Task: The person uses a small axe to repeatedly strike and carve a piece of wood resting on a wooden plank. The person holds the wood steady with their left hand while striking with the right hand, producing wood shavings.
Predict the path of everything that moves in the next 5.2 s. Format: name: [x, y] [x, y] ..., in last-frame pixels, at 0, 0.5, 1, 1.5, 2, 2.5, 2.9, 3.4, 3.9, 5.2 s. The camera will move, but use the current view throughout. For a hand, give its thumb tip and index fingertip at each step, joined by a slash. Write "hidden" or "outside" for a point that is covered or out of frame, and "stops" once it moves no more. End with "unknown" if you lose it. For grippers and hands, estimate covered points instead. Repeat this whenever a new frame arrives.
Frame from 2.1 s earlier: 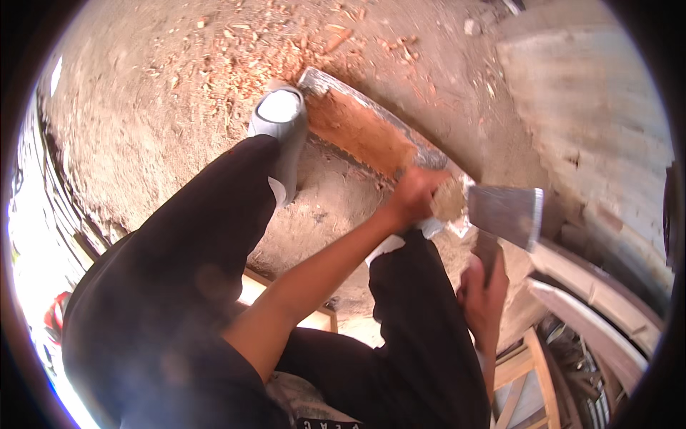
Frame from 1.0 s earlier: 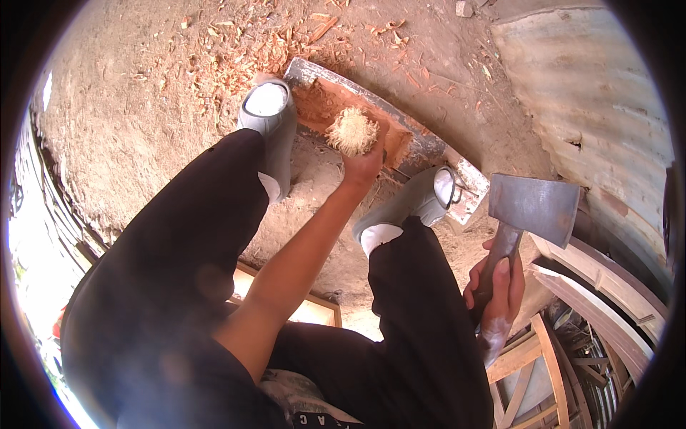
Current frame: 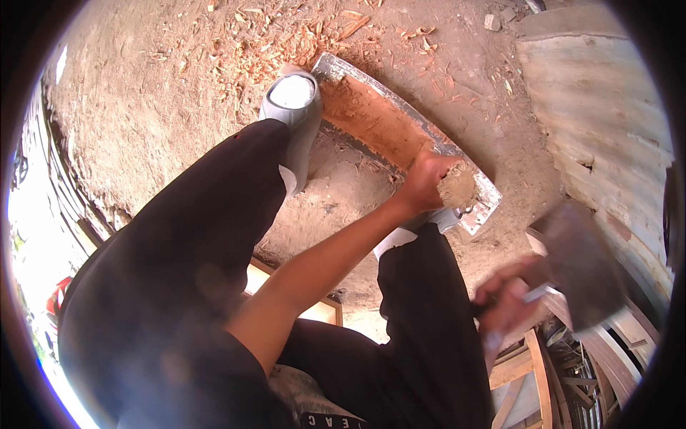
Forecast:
small axe with dark handle: [568, 275] [530, 223] [510, 223] [504, 218] [547, 249] [558, 237] [533, 236] [540, 236] [493, 239] [512, 221]
chisel with frayed wooden handle: [447, 180] [440, 198] [380, 132] [375, 126] [406, 148] [442, 192] [453, 195] [368, 132] [438, 176] [374, 139]
left hand: [468, 191]/[464, 177] [455, 211]/[453, 200] [406, 121]/[400, 119] [399, 113]/[397, 126] [429, 152]/[426, 134] [459, 207]/[466, 195] [464, 195]/[459, 185] [397, 127]/[397, 122] [462, 182]/[457, 177] [402, 129]/[391, 138]
right hand: [517, 274]/[518, 251] [509, 254]/[498, 244] [496, 257]/[481, 249] [492, 254]/[475, 248] [502, 282]/[509, 263] [531, 260]/[523, 245] [517, 266]/[501, 252] [519, 269]/[504, 245] [468, 265]/[486, 242] [494, 259]/[477, 263]

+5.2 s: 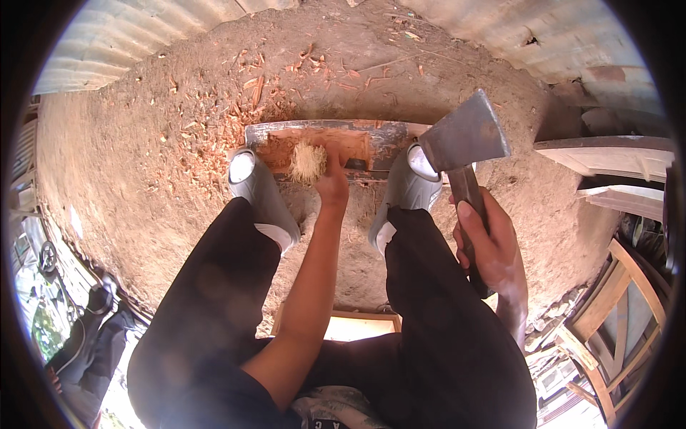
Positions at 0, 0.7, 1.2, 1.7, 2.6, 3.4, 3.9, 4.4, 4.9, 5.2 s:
small axe with dark handle: [462, 152] [465, 153] [461, 161] [478, 167] [454, 160] [435, 168] [499, 206] [497, 186] [456, 190] [466, 181]
chisel with frayed wooden handle: [317, 162] [325, 165] [405, 169] [406, 179] [332, 171] [403, 164] [413, 179] [324, 160] [316, 143] [326, 136]
left hand: [334, 141]/[331, 152] [342, 146]/[340, 153] [418, 163]/[411, 161] [427, 180]/[424, 176] [348, 150]/[345, 158] [422, 165]/[419, 154] [435, 191]/[427, 181] [337, 136]/[336, 141] [323, 126]/[318, 123] [337, 120]/[331, 119]
right hand: [462, 202]/[457, 215] [462, 212]/[461, 216] [458, 213]/[469, 189] [466, 213]/[463, 201] [449, 217]/[452, 212] [442, 213]/[450, 200] [447, 231]/[452, 227] [464, 226]/[466, 222] [437, 228]/[440, 224] [443, 223]/[447, 221]

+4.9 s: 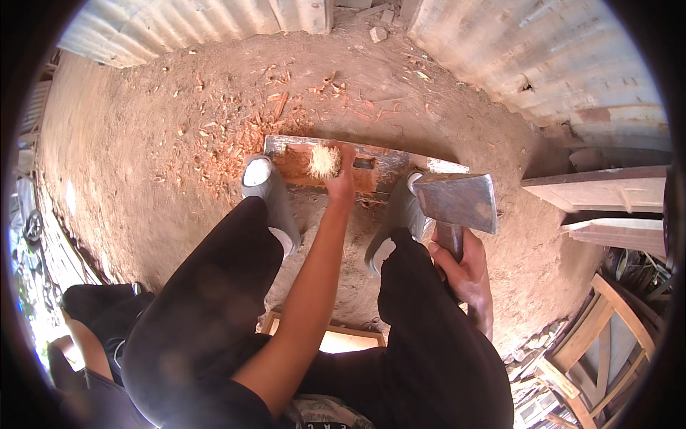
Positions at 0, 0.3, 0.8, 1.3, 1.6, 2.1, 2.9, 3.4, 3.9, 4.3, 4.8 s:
small axe with dark handle: [453, 211] [462, 205] [477, 197] [454, 208] [464, 193] [465, 199] [446, 187] [358, 151] [395, 155] [461, 176] [463, 188]
chisel with frayed wooden handle: [333, 162] [343, 157] [354, 162] [398, 177] [419, 189] [377, 173] [342, 158] [358, 155] [379, 152] [422, 174] [328, 168]
left hand: [342, 148]/[337, 144] [355, 144]/[350, 143] [343, 152]/[347, 143] [416, 181]/[412, 171] [432, 190]/[424, 185] [369, 161]/[369, 157] [355, 143]/[349, 136] [388, 148]/[374, 137] [398, 154]/[385, 136] [434, 176]/[434, 167] [342, 151]/[337, 156]
right hand: [435, 242]/[438, 240] [441, 238]/[444, 238] [452, 231]/[453, 225] [433, 228]/[443, 210] [449, 225]/[451, 227] [450, 230]/[450, 234] [433, 221]/[436, 224] [378, 178]/[390, 172] [390, 192]/[407, 183] [449, 212]/[449, 215] [453, 222]/[452, 233]

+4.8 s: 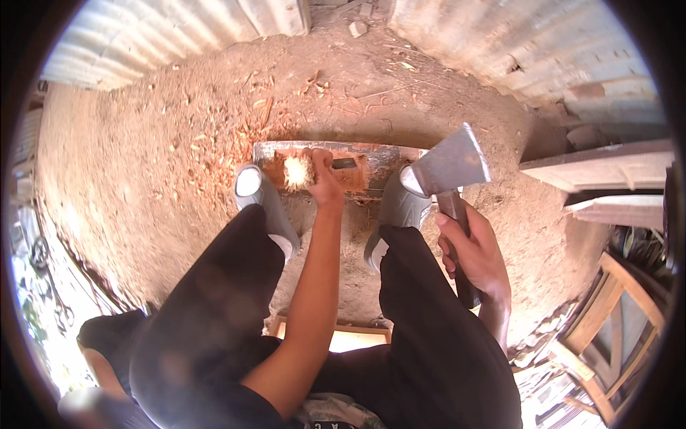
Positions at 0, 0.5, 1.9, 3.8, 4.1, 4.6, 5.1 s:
small axe with dark handle: [449, 178] [449, 167] [420, 162] [382, 147] [393, 153] [452, 166] [447, 202]
chisel with frayed wooden handle: [311, 169] [319, 165] [323, 160] [332, 163] [390, 179] stops
left hand: [323, 151]/[319, 156] [338, 150]/[329, 158] [337, 137]/[331, 146] [339, 145]/[339, 151] [404, 179]/[400, 177] [408, 183]/[401, 176] [412, 179]/[401, 174]
right hand: [441, 216]/[442, 227] [440, 214]/[443, 221] [414, 203]/[418, 211] [381, 188]/[389, 198] [393, 188]/[395, 197] [447, 193]/[440, 205] [436, 231]/[442, 219]

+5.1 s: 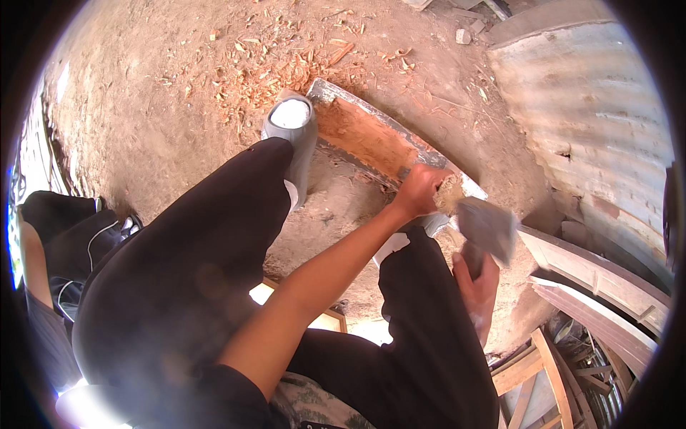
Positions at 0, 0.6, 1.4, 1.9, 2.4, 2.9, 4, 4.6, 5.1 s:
small axe with dark handle: [481, 235] [492, 269] [481, 253] [474, 246] [476, 250] [486, 262] [466, 241] [472, 234] [499, 259]
chisel with frayed wooden handle: [437, 190] [447, 199] [437, 195] [434, 198] [433, 200] [434, 203] [432, 195] [430, 193] [436, 200]
left hand: [456, 198]/[449, 188] [455, 206]/[452, 194] [450, 208]/[444, 195] [448, 212]/[441, 198] [442, 208]/[436, 197] [446, 214]/[441, 201] [448, 211]/[442, 199] stops
right hand: [461, 254]/[469, 246] [458, 253]/[460, 254] [450, 242]/[459, 237] [455, 248]/[448, 261] [468, 250]/[450, 258] [481, 264]/[462, 266] [459, 250]/[452, 249] [466, 245]/[456, 252] [479, 246]/[463, 252]

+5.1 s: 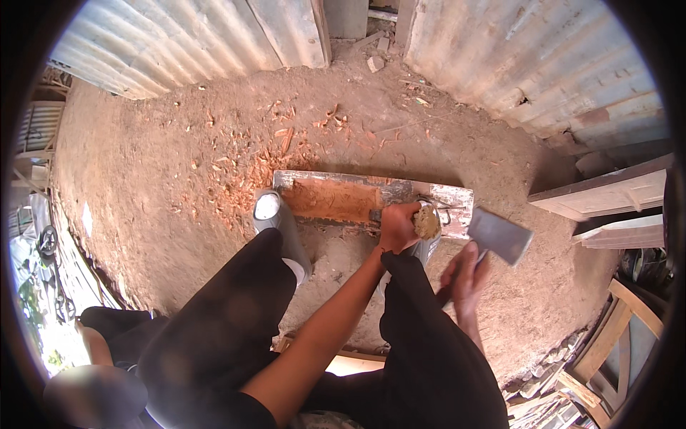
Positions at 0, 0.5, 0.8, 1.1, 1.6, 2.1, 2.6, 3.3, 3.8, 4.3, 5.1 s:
small axe with dark handle: [492, 242] [464, 230] [456, 235] [449, 227] [476, 241] [455, 234] [465, 241] [463, 231] [470, 227] [478, 242] [477, 240]
chisel with frayed wooden handle: [414, 221] [407, 216] [407, 216] [400, 214] [410, 214] [406, 213] [413, 213] [410, 215] [403, 214] [410, 215] [405, 212]
left hand: [428, 223]/[419, 215] [426, 218]/[417, 211] [427, 216]/[417, 208] [426, 215]/[416, 210] [429, 215]/[417, 210] [428, 212]/[419, 206] [430, 212]/[421, 206] [427, 213]/[421, 204] [421, 211]/[412, 204] [428, 214]/[420, 204] [425, 209]/[416, 207]
right hand: [463, 242]/[454, 255] [456, 242]/[451, 253] [440, 247]/[439, 258] [441, 245]/[441, 255] [451, 247]/[444, 254] [447, 245]/[442, 257] [452, 246]/[445, 257] [456, 243]/[449, 254] [460, 239]/[452, 250] [471, 253]/[460, 262] [448, 247]/[443, 255]

